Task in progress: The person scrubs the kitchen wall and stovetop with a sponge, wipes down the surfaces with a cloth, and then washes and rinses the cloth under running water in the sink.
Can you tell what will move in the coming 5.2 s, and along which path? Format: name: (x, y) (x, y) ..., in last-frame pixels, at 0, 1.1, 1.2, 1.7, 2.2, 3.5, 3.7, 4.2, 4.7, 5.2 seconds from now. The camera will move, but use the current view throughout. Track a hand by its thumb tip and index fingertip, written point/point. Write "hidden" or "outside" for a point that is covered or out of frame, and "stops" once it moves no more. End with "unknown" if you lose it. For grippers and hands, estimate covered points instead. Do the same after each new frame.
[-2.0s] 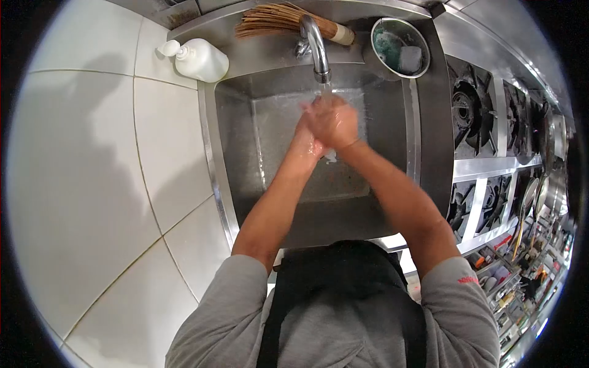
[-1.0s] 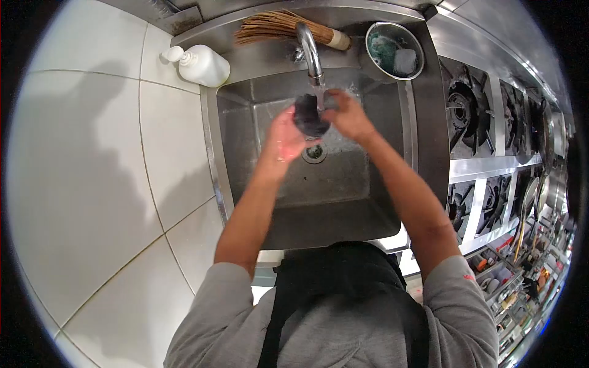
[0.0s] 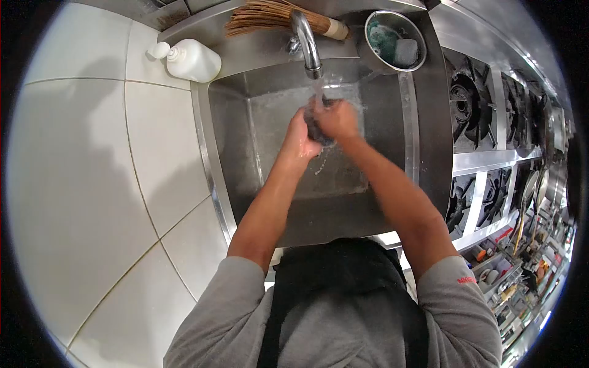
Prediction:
dark grey cloth: (317, 127) (307, 100) (318, 105) (327, 118) (339, 133) hidden hidden (332, 112) (291, 95) (311, 105)
left hand: (307, 105)/(322, 104) (284, 93)/(306, 88) (297, 94)/(316, 90) (305, 92)/(320, 94) (324, 109)/(321, 98) (313, 89)/(326, 91) (302, 92)/(320, 97) (326, 73)/(334, 79) (248, 79)/(260, 73) (299, 98)/(314, 101)
right hand: (309, 107)/(322, 114) (295, 128)/(297, 122) (290, 141)/(295, 132) (308, 87)/(318, 88) (308, 98)/(313, 99) (307, 98)/(318, 105) (295, 109)/(307, 115) (334, 81)/(316, 96) (343, 117)/(347, 103) (295, 123)/(301, 127)

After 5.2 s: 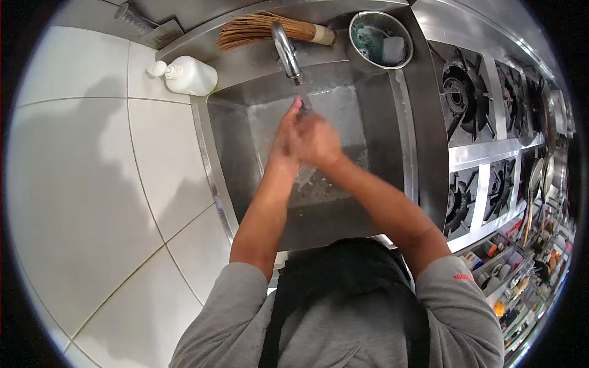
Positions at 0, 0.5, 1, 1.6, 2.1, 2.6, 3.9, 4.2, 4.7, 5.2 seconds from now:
dark grey cloth: (304, 110) (301, 113) (298, 116) (307, 134) (314, 122) (320, 111) (302, 130) (310, 124) (322, 116) (311, 128)
left hand: (291, 104)/(307, 106) (304, 102)/(314, 106) (258, 126)/(254, 129) (267, 95)/(289, 87) (294, 98)/(311, 97) (306, 82)/(319, 82) (297, 97)/(313, 95) (297, 103)/(310, 105) (340, 123)/(323, 111) (302, 96)/(309, 104)
right hand: (288, 129)/(295, 132) (298, 114)/(303, 115) (343, 125)/(346, 118) (306, 112)/(309, 103) (299, 103)/(309, 110) (332, 83)/(310, 99) (299, 119)/(302, 120) (300, 118)/(306, 118) (325, 104)/(309, 105) (312, 116)/(314, 119)

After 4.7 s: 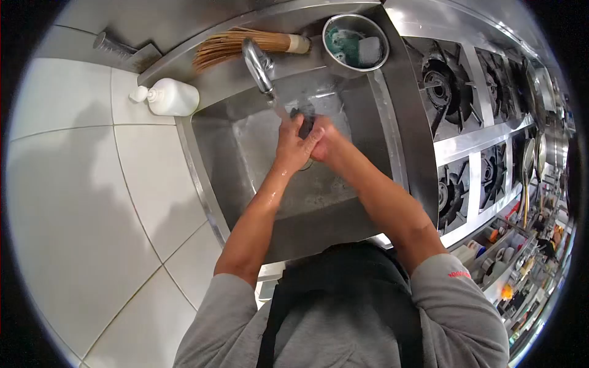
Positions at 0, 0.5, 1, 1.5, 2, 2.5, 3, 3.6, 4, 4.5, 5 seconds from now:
dark grey cloth: (305, 124) (295, 137) (273, 140) (279, 160) (300, 134) (304, 145) (251, 126) (292, 107) (301, 120) (305, 129) (300, 127)
left hand: (322, 130)/(305, 118) (283, 107)/(290, 113) (214, 141)/(213, 159) (214, 172)/(205, 178) (267, 116)/(286, 116) (287, 115)/(298, 114) (204, 118)/(217, 110) (273, 130)/(281, 124) (283, 119)/(293, 117) (305, 114)/(305, 115) (308, 125)/(304, 125)
right hand: (307, 112)/(291, 114) (295, 125)/(298, 127) (345, 133)/(339, 124) (357, 153)/(358, 141) (257, 172)/(266, 163) (300, 94)/(283, 118) (311, 132)/(314, 118) (272, 128)/(282, 125) (276, 145)/(280, 142) (312, 99)/(298, 108) (301, 121)/(284, 125)

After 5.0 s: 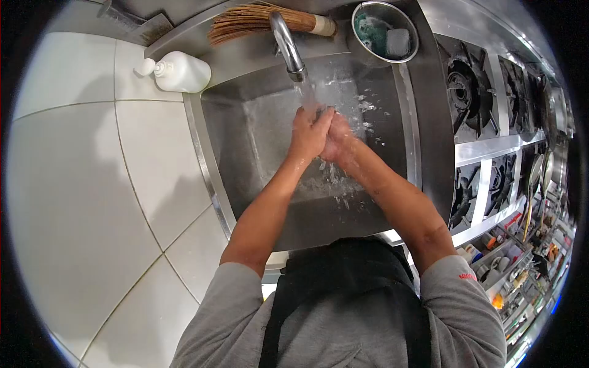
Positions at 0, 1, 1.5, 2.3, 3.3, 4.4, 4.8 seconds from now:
dark grey cloth: (321, 113) (308, 115) (309, 141) (313, 152) (315, 146) (331, 128) (343, 144)
left hand: (331, 112)/(326, 112) (297, 102)/(314, 109) (312, 101)/(312, 109) (317, 119)/(318, 118) (303, 158)/(306, 130) (330, 148)/(326, 140) (339, 149)/(333, 130)
right hand: (322, 107)/(303, 109) (312, 104)/(321, 96) (311, 173)/(319, 168) (309, 184)/(316, 178) (306, 145)/(307, 134) (335, 136)/(335, 126) (331, 153)/(331, 152)

